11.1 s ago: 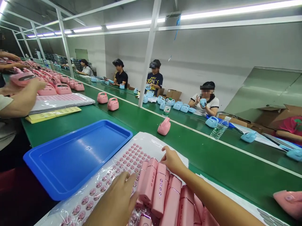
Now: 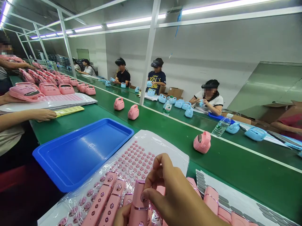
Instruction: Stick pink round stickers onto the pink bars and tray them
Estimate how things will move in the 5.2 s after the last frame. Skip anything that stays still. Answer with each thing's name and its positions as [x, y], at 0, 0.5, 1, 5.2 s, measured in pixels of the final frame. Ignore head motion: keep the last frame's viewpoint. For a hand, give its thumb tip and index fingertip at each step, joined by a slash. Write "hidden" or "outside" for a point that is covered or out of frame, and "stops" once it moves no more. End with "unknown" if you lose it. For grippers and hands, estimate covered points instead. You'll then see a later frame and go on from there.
right hand: [154, 195]/[153, 177] [151, 193]/[154, 177] [154, 147]/[153, 143] unknown

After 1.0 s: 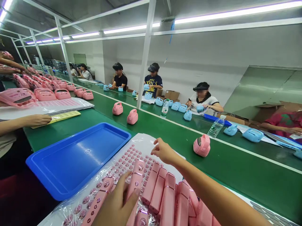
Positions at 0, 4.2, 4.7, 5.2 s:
pink bar with buttons: [98, 202] hidden hidden [101, 222]

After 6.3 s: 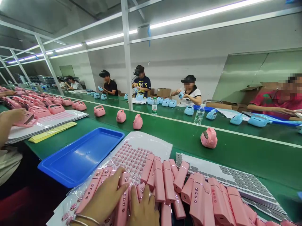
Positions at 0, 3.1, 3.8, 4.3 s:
left hand: [124, 179]/[125, 170] outside outside outside
right hand: [140, 203]/[134, 187] outside unknown

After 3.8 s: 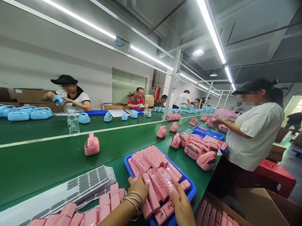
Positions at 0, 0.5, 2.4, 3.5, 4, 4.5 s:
bunch of pink bars: [156, 188] [160, 185] [154, 177] stops
pink bar with buttons: hidden hidden [118, 160] [122, 159] [132, 165] [134, 166]
left hand: [144, 184]/[140, 176] [144, 183]/[142, 173] [117, 159]/[116, 159] [125, 159]/[125, 159] [131, 168]/[131, 166] [129, 164]/[128, 166]
right hand: [173, 189]/[170, 180] [175, 181]/[174, 174] [148, 160]/[144, 151] [132, 159]/[133, 154] [157, 154]/[157, 150] [169, 160]/[168, 162]

